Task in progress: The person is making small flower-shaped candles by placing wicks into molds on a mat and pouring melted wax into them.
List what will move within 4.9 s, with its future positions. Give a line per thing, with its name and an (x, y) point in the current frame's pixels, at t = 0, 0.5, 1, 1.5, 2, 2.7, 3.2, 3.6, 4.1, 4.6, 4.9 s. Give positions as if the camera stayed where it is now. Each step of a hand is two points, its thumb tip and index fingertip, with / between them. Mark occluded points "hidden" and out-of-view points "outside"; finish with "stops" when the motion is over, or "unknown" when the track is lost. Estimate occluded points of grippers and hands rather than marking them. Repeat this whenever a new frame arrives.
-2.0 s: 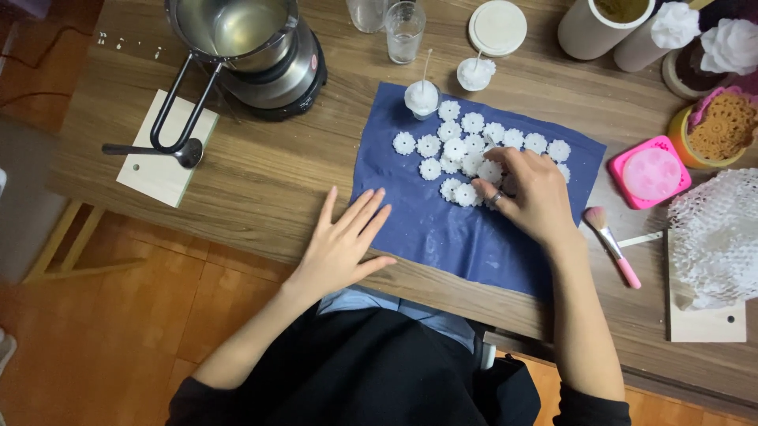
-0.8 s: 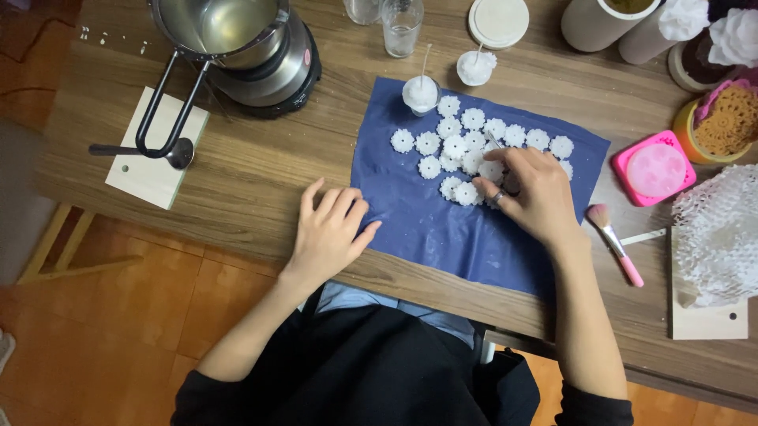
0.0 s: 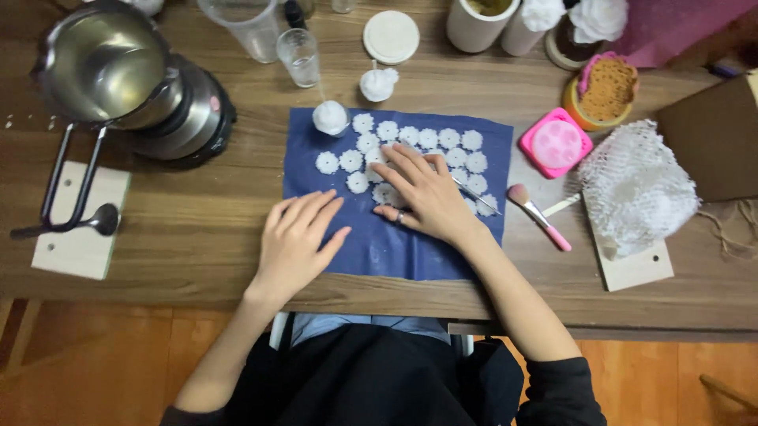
clear plastic bag: hidden hidden hidden hidden hidden hidden hidden hidden (386, 293) (396, 345) (397, 316)
blue cloth mat: (394, 196) (394, 196) (390, 199) (390, 178) (391, 179) (395, 176) (396, 181) (399, 178) (399, 193) stops
left hand: (350, 233)/(344, 204) (391, 272)/(392, 260) (396, 270)/(393, 261) (401, 226)/(398, 226) (403, 214)/(402, 216) (410, 189)/(411, 188) (399, 224)/(405, 216) (359, 232)/(381, 212) (351, 240)/(368, 223) (371, 321)/(395, 284) (408, 335)/(413, 281)
right hand: (373, 211)/(375, 166) (414, 278)/(426, 262) (417, 267)/(424, 273) (409, 256)/(402, 246) (416, 231)/(412, 223) (412, 227)/(418, 222) (416, 239)/(406, 225) (405, 243)/(397, 240) (400, 333)/(396, 340) (437, 386)/(430, 388) (424, 305)/(424, 302)

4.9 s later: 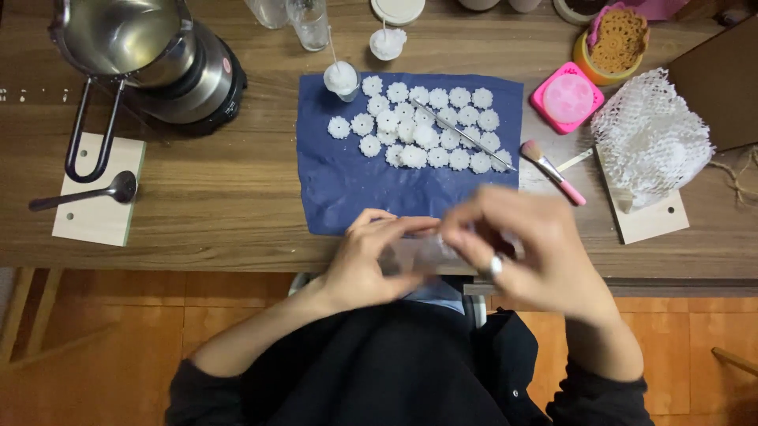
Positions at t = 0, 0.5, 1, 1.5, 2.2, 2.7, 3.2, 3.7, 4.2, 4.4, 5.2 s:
clear plastic bag: (420, 253) (433, 132) (425, 129) (419, 128) (425, 134) (414, 146) (417, 180) (394, 169) (389, 176) (393, 179) (341, 207)
left hand: (430, 278)/(433, 226) (411, 149)/(417, 153) (385, 124)/(393, 140) (350, 109)/(364, 148) (430, 156)/(417, 144) (367, 130)/(370, 129) (383, 179)/(391, 166) (374, 165)/(374, 134) (357, 182)/(371, 155) (328, 177)/(346, 148) (348, 177)/(337, 178)
right hand: (451, 229)/(449, 230) (450, 158)/(414, 115) (453, 113)/(452, 129) (487, 102)/(478, 144) (412, 177)/(442, 170) (477, 144)/(476, 132) (438, 155)/(438, 157) (390, 193)/(413, 200) (421, 149)/(419, 127) (434, 139)/(427, 115) (356, 267)/(316, 257)

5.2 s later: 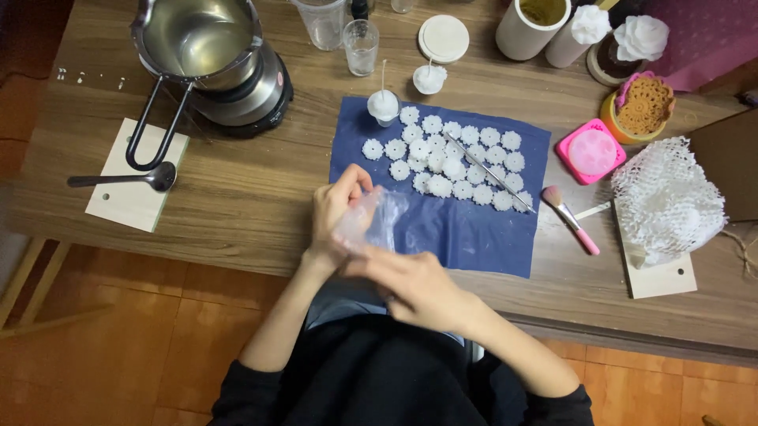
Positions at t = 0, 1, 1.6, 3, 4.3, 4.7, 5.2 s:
steel melting pot with black handle: (198, 38) (198, 38) (198, 38) (357, 92) (493, 112) (546, 104) (538, 118)
clear plastic bag: (371, 222) (384, 207) (358, 181) (351, 202) (384, 198) (392, 206) (397, 200)
left hand: (378, 195)/(368, 194) (341, 224)/(369, 194) (352, 212)/(344, 177) (326, 202)/(329, 179) (345, 180)/(356, 182) (349, 180)/(359, 177) (354, 194)/(365, 195)
right hand: (380, 282)/(345, 267) (409, 221)/(380, 186) (207, 184)/(212, 153) (404, 211)/(396, 187) (503, 234)/(501, 212) (542, 227)/(540, 204) (536, 241)/(537, 216)

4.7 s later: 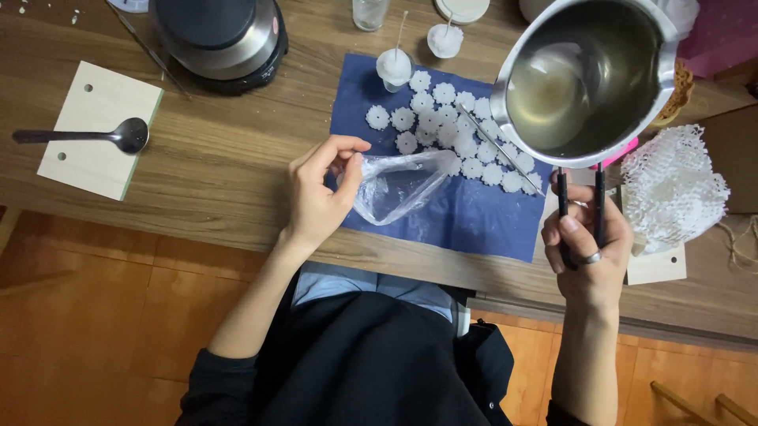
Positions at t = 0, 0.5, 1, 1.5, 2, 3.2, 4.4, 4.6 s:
steel melting pot with black handle: (584, 80) (571, 96) (541, 105) (527, 104) (521, 104) (514, 107) (529, 107) (529, 108)
clear plastic bag: (403, 186) (409, 180) (401, 167) (408, 168) (405, 162) (408, 170) stops
left hand: (355, 155)/(367, 152) (361, 171)/(374, 173) (363, 171)/(384, 164) (373, 178)/(383, 140) (391, 191)/(386, 135) (401, 202)/(388, 137) (389, 194)/(394, 136) (391, 194)/(394, 136)
right hand: (564, 217)/(562, 192) (555, 231)/(555, 204) (528, 237)/(529, 211) (515, 238)/(518, 214) (511, 238)/(514, 207) (505, 234)/(509, 203) (515, 238)/(523, 214) (514, 238)/(522, 213)

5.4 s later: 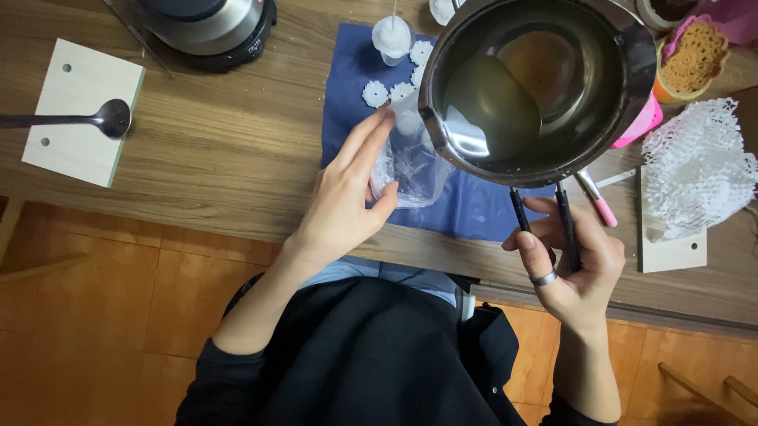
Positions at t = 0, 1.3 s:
steel melting pot with black handle: (537, 89) (593, 43)
left hand: (391, 183)/(395, 117) (370, 191)/(402, 134)
right hand: (521, 233)/(532, 204) (582, 146)/(582, 121)

